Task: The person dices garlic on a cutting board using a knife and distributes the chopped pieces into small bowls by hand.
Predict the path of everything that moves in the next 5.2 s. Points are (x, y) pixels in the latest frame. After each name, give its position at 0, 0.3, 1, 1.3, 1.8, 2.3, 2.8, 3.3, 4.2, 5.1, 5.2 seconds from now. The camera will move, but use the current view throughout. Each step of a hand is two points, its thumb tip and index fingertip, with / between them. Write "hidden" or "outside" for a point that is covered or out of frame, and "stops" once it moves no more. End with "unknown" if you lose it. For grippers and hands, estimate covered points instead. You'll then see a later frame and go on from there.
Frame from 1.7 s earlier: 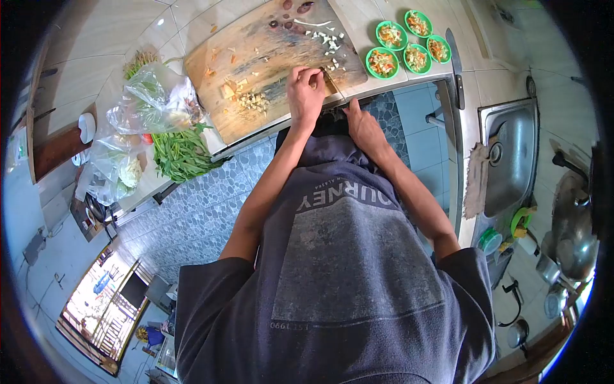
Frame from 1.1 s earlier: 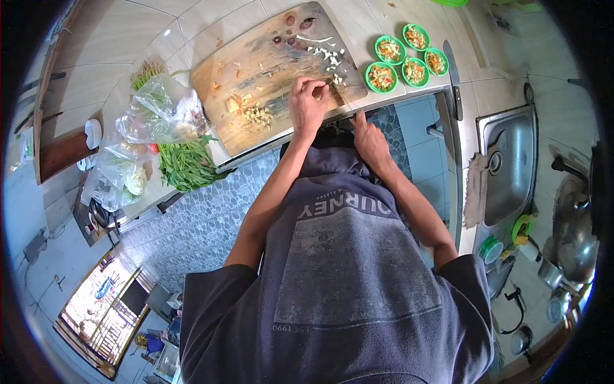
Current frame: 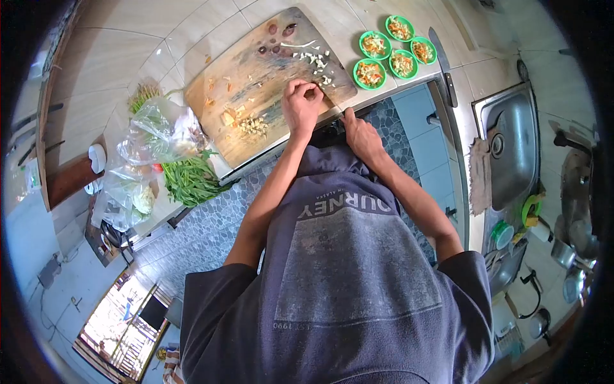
small black-handled knife: (334, 104) (333, 103) (336, 100) (333, 101) (329, 101) (330, 96) (321, 107) (318, 106) stops
long thin pale vegetable strip: (298, 45) (298, 45) (298, 45) (298, 45) (304, 46) (300, 89) (292, 94) (294, 92) (297, 93) hidden hidden
left hand: (317, 89)/(312, 87) (316, 89)/(312, 86) (316, 83)/(315, 70) (312, 73)/(315, 66) (303, 47)/(304, 40) (298, 93)/(298, 87) (292, 96)/(294, 90) (294, 101)/(301, 86) stops
right hand: (346, 121)/(350, 119) (347, 120)/(350, 116) (344, 113)/(350, 104) (344, 116)/(349, 105) (340, 117)/(347, 109) (336, 113)/(344, 110) (331, 126)/(338, 123) (324, 121)/(332, 123) stops

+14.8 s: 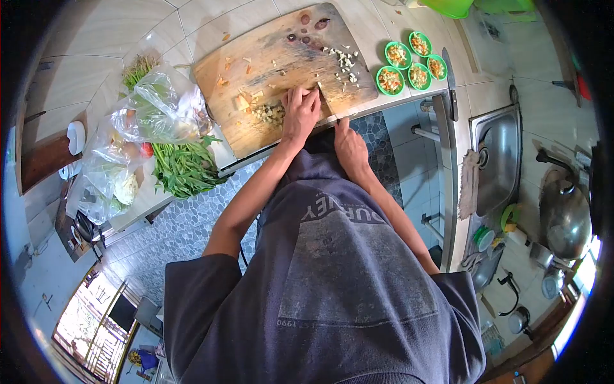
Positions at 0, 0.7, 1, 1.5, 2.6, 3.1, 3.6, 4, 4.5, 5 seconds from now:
small black-handled knife: (331, 110) (331, 111) (331, 112) (338, 108) (338, 110) (341, 108) (333, 104) (343, 106) (337, 113) (333, 105)

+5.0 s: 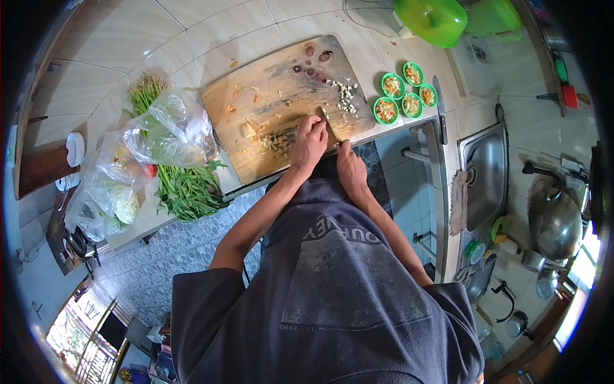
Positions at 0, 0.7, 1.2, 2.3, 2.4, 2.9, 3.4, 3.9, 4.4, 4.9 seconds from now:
small black-handled knife: (334, 134) (339, 139) (334, 136) (338, 135) (339, 139) (347, 137) (338, 137) stops

